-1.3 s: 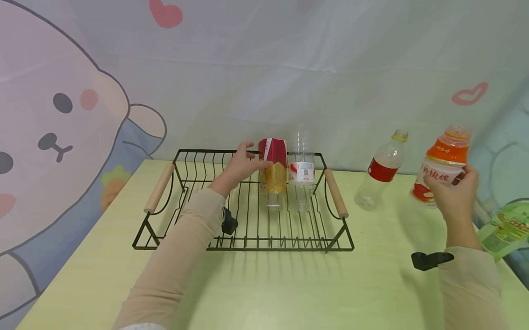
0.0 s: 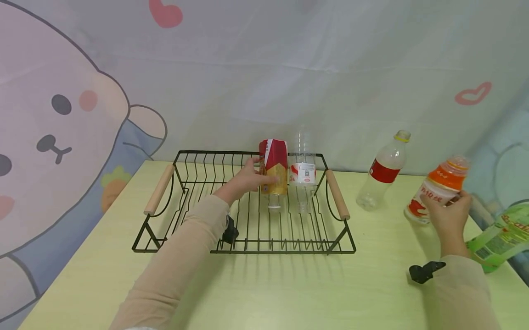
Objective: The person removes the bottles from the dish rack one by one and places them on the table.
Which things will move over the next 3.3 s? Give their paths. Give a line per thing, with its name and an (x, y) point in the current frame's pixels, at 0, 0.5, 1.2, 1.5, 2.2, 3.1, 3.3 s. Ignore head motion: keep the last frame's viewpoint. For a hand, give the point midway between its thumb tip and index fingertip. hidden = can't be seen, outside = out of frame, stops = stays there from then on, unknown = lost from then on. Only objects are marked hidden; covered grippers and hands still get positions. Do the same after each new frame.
orange and white bottle: (436, 192) (432, 192) (433, 192) (434, 191) (426, 198) stops
red and gold labeled bottle: (274, 172) (274, 172) (274, 172) (274, 162) (273, 151) (279, 160) hidden
left hand: (267, 168) (268, 169) (268, 171) (267, 163) (266, 153) (268, 160) unknown
right hand: (426, 188) (422, 189) (423, 189) (431, 188) (451, 164) (406, 153) unknown

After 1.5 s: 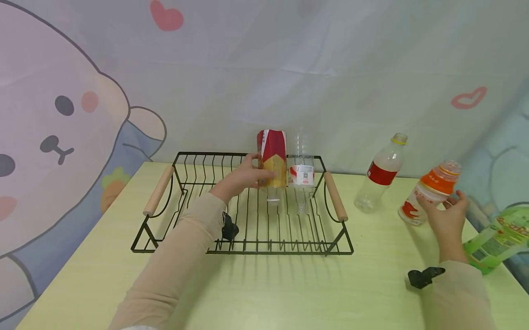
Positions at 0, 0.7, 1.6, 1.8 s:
orange and white bottle: (430, 193) (421, 200) stops
right hand: (427, 190) (447, 166) (402, 155) unknown

